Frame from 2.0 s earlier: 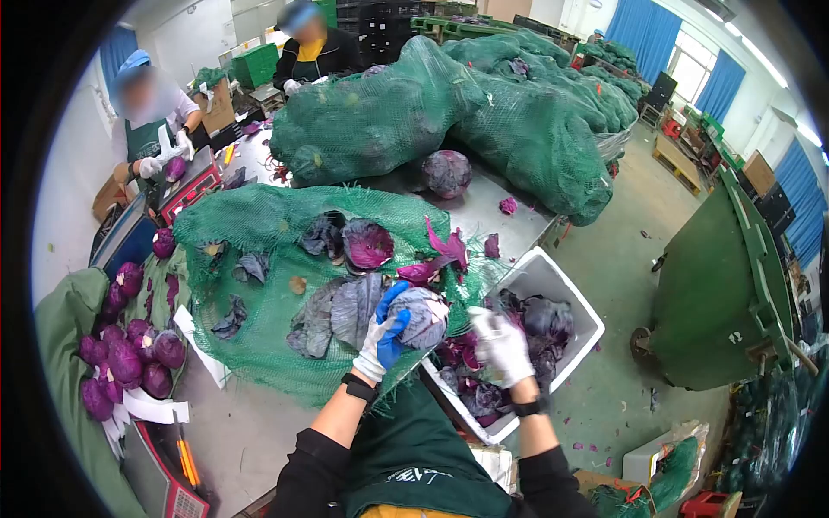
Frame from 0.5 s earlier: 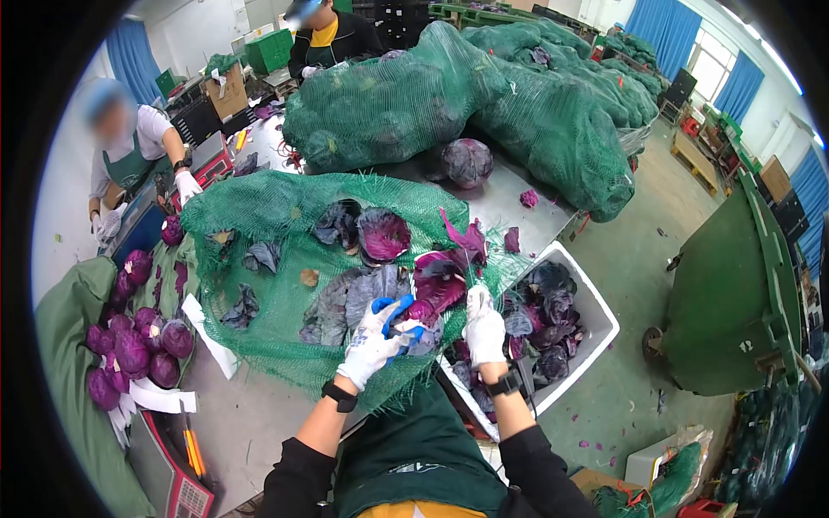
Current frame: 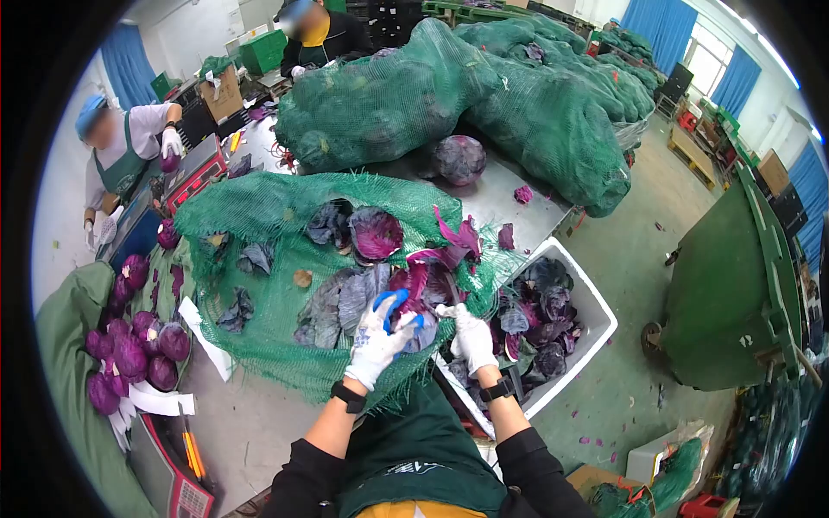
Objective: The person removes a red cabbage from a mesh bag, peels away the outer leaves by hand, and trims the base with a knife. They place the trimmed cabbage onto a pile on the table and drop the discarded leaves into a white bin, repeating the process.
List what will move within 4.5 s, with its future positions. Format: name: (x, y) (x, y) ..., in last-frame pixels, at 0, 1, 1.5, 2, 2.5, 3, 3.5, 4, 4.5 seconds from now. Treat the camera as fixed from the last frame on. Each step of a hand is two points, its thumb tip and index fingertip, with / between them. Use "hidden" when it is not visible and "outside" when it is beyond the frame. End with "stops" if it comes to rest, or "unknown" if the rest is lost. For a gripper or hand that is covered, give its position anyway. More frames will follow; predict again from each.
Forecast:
red cabbage: (409, 324) (412, 321) (414, 323) (423, 312) (422, 333) (419, 337) (392, 324) (412, 328) (414, 329)
curved knife: (456, 295) (442, 327) (448, 302) (443, 300) (439, 298) (434, 296) (440, 295) (447, 295) (426, 311)
purple cabbage leaf: hidden hidden hidden (508, 284) (482, 306) (516, 320) hidden hidden hidden
left hand: (417, 323)/(401, 292) (413, 306)/(403, 290) (412, 313)/(400, 292) (428, 334)/(420, 280) (415, 367)/(424, 326) (440, 372)/(421, 320) (349, 314)/(393, 300) (421, 356)/(401, 302) (429, 351)/(410, 300)
right hand: (456, 309)/(448, 315) (456, 360)/(452, 336) (440, 314)/(444, 321) (493, 298)/(522, 278) (490, 294)/(497, 289) (427, 314)/(433, 309) (454, 318)/(469, 292) (441, 310)/(439, 327) (441, 346)/(434, 319)

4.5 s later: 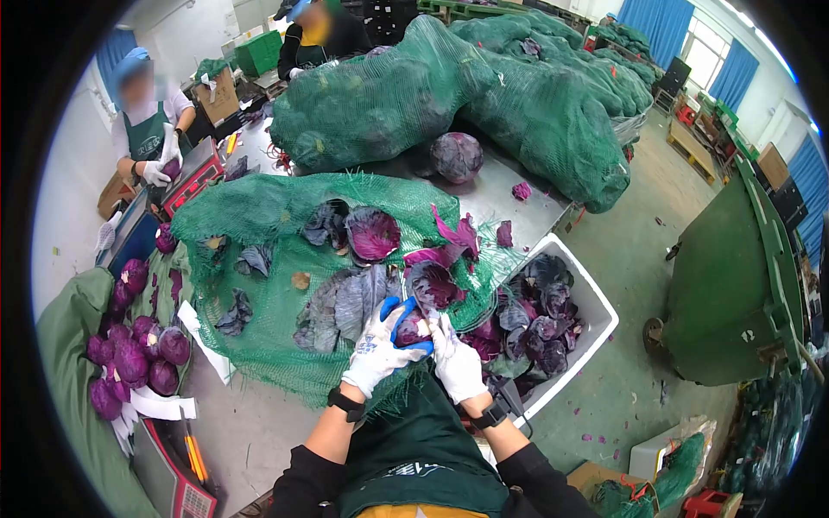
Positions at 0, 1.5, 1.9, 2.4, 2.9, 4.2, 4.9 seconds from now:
red cabbage: (412, 330) (408, 329) (405, 327) (407, 323) (403, 306) (410, 334) (396, 361)
curved knife: (425, 311) (424, 297) (420, 308) (431, 306) (501, 284) (446, 292) (402, 315)
left hand: (428, 352)/(408, 300) (407, 358)/(402, 309) (402, 351)/(399, 304) (412, 346)/(400, 300) (385, 317)/(391, 291) (411, 347)/(406, 290) (372, 353)/(393, 320)
right hand: (440, 347)/(433, 319) (430, 320)/(424, 300) (431, 339)/(418, 315) (437, 334)/(440, 304) (497, 290)/(479, 314) (440, 328)/(437, 325) (404, 349)/(407, 345)

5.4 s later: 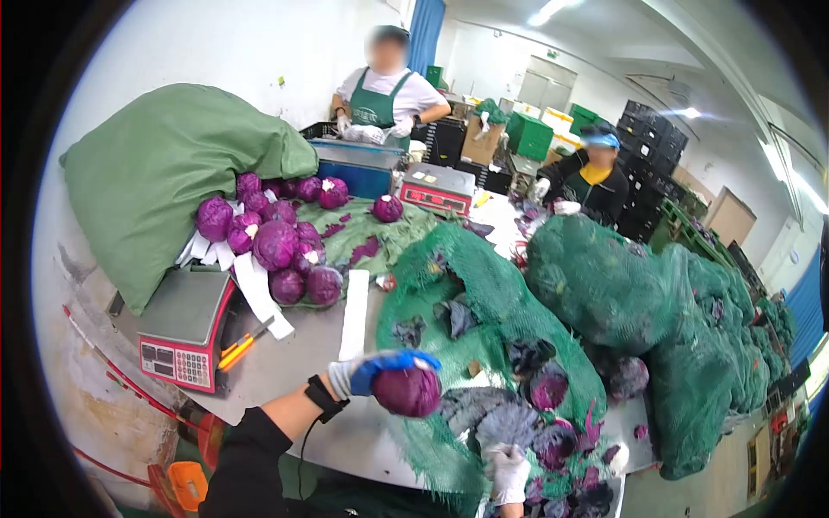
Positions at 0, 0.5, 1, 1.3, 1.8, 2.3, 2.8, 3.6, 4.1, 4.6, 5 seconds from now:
red cabbage: (407, 386) (339, 241) (331, 210) stops
red cabbage: hidden hidden hidden hidden (402, 326) (395, 324) (411, 337) (534, 475) (551, 474) (548, 476) (539, 464)
curved knife: (497, 443) (518, 443) (526, 447) (531, 449) (539, 452) (549, 457) (540, 452) (539, 471) (545, 488) (547, 471) (545, 462)
open green mesh bag: (477, 350) (477, 350) (477, 350) (474, 372) (478, 373) (473, 379) stops
left hand: (405, 362)/(430, 371) (369, 254)/(368, 245) (405, 311)/(416, 307) (383, 361)/(398, 362) (478, 401)/(477, 395) (396, 310)/(404, 302) (408, 344)/(413, 330) (505, 491)/(542, 453) (542, 482)/(559, 447) (536, 483)/(554, 455) (524, 475)/(539, 440)
right hand: (501, 448)/(493, 454) (511, 445)/(524, 445) (514, 458)/(522, 456) (526, 462)/(532, 459) (528, 464)/(534, 466) (533, 462)/(531, 468) (534, 466)/(539, 461) (524, 478)/(527, 473) (534, 500)/(545, 494) (538, 484)/(534, 485) (532, 472)/(539, 465)

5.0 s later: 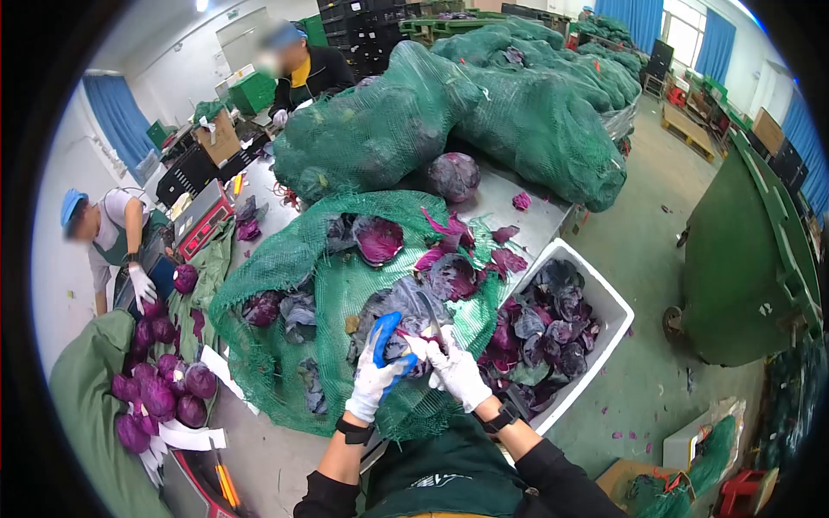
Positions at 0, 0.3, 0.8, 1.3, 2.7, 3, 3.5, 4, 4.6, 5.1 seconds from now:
red cabbage: (404, 344) (419, 335) (428, 339) (403, 343) (420, 330) (421, 325) (417, 328) (410, 338) (411, 340) (409, 348)
curved knife: (435, 324) (444, 319) (455, 281) (430, 318) (453, 310) (460, 341) (479, 347) (459, 314) (448, 317) (480, 284)
left hand: (415, 360)/(397, 319) (441, 341)/(421, 305) (443, 348)/(425, 315) (412, 353)/(391, 317) (424, 333)/(416, 302) (426, 316)/(422, 297) (427, 311)/(422, 294) (430, 333)/(419, 308) (435, 332)/(423, 307) (421, 343)/(411, 316)
right hand: (428, 346)/(439, 329) (447, 347)/(461, 323) (456, 296)/(463, 297) (425, 340)/(437, 307) (454, 331)/(465, 312) (471, 364)/(473, 345) (481, 360)/(479, 351) (461, 328)/(460, 331) (455, 340)/(456, 327) (484, 296)/(477, 309)

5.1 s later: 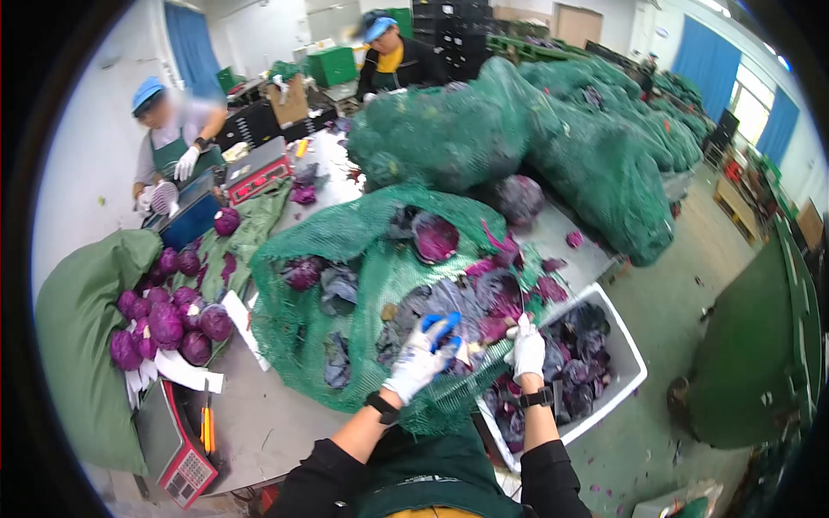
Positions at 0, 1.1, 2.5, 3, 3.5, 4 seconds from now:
red cabbage: (449, 346) (457, 350) (467, 348) (460, 349) (459, 343) (477, 340)
curved knife: (522, 306) (488, 327) (498, 324) (515, 320) (491, 329) (511, 326)
left hand: (458, 346)/(455, 318) (475, 354)/(460, 323) (478, 374)/(473, 324) (460, 372)/(448, 325) (455, 358)/(442, 317) (481, 351)/(471, 310)
right hand: (523, 317)/(512, 329) (482, 343)/(494, 332) (489, 345)/(503, 329) (512, 332)/(517, 324) (488, 344)/(480, 349) (499, 347)/(501, 342)

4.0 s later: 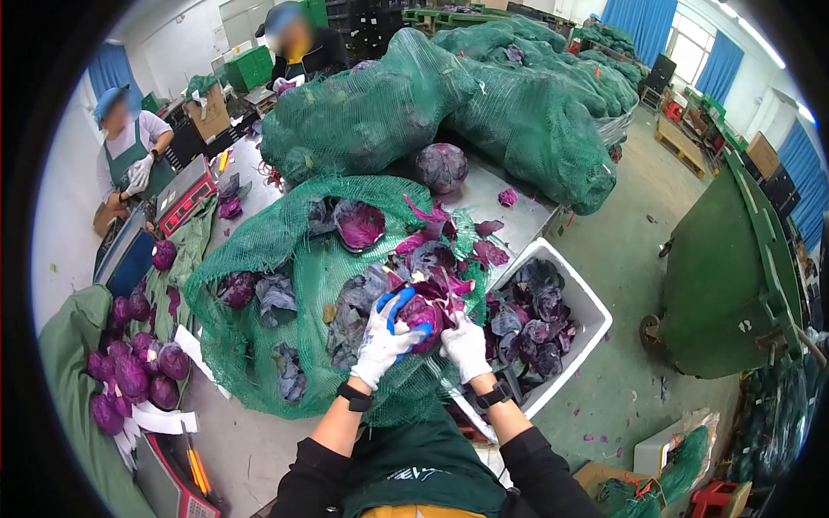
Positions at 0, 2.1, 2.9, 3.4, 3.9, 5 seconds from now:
red cabbage: (417, 324) (431, 331) (430, 334) (430, 331) (413, 332) (412, 339)
curved knife: (452, 300) (459, 312) (452, 315) (479, 314) (507, 321) (446, 313)
left hand: (423, 334)/(405, 293) (444, 353)/(430, 306) (439, 356)/(432, 307) (434, 353)/(420, 305) (405, 343)/(397, 302) (407, 359)/(399, 307)
right hand: (444, 325)/(446, 319) (445, 342)/(458, 315) (447, 324)/(458, 322) (468, 321)/(470, 330) (488, 336)/(496, 333) (440, 322)/(455, 316)

